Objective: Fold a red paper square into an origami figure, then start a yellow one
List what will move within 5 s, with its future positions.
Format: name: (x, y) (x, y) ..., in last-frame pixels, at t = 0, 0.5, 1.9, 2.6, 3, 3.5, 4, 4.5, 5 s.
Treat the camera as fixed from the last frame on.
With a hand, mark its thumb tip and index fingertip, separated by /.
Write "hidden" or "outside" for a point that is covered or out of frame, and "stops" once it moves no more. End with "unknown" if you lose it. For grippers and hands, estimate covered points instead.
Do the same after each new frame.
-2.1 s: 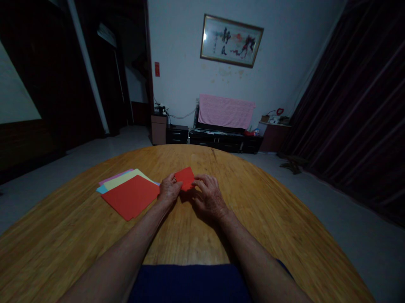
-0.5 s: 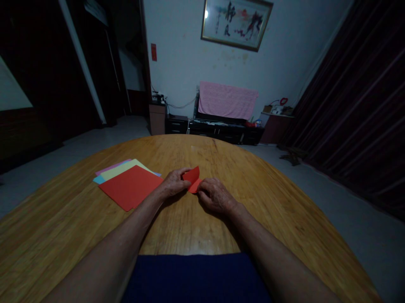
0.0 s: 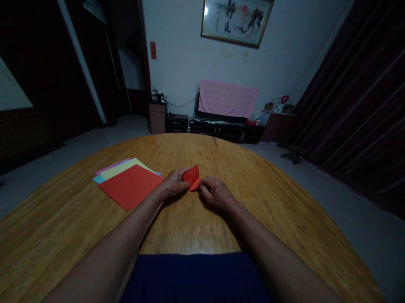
right hand: (203, 187)/(201, 190) (200, 183)/(197, 185) (199, 183)/(195, 183) (203, 182)/(200, 183) (203, 181)/(201, 183) (203, 182)/(201, 181) (203, 182)/(201, 184) stops

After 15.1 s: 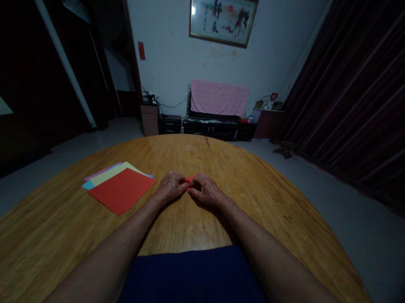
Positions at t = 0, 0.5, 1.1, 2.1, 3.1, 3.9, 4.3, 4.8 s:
left hand: (188, 183)/(186, 186) (186, 183)/(188, 176) (185, 184)/(185, 183) (184, 183)/(185, 184) (180, 184)/(184, 178) (175, 187)/(177, 188) (175, 187)/(177, 188) (183, 183)/(181, 186)

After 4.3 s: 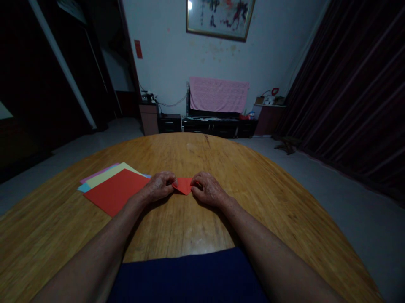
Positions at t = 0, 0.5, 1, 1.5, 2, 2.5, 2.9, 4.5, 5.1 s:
left hand: (174, 187)/(175, 188) (181, 182)/(180, 186) (182, 184)/(182, 179) (181, 182)/(181, 174) (180, 185)/(179, 187) (180, 190)/(179, 190) (180, 191)/(177, 194) unknown
right hand: (194, 188)/(192, 187) (192, 189)/(194, 187) (190, 190)/(192, 184) (194, 188)/(193, 185) (195, 195)/(195, 196) (196, 194)/(194, 199) (193, 186)/(196, 195) (193, 187)/(195, 190) (193, 187)/(193, 187)

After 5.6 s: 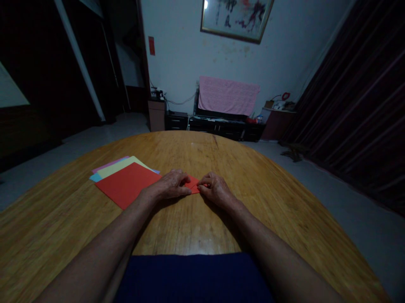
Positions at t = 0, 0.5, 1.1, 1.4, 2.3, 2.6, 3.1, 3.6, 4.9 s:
left hand: (190, 190)/(188, 186) (192, 187)/(189, 189) (192, 187)/(188, 190) (191, 187)/(187, 190) (189, 183)/(190, 188) (188, 185)/(188, 190) (187, 185)/(188, 189) (191, 185)/(191, 187) (186, 182)/(189, 177)
right hand: (200, 186)/(197, 188) (200, 186)/(197, 188) (200, 186)/(197, 188) (201, 187)/(197, 189) (199, 184)/(199, 187) (199, 185)/(198, 187) (195, 185)/(193, 188) (192, 188)/(190, 190) (191, 199)/(189, 201)

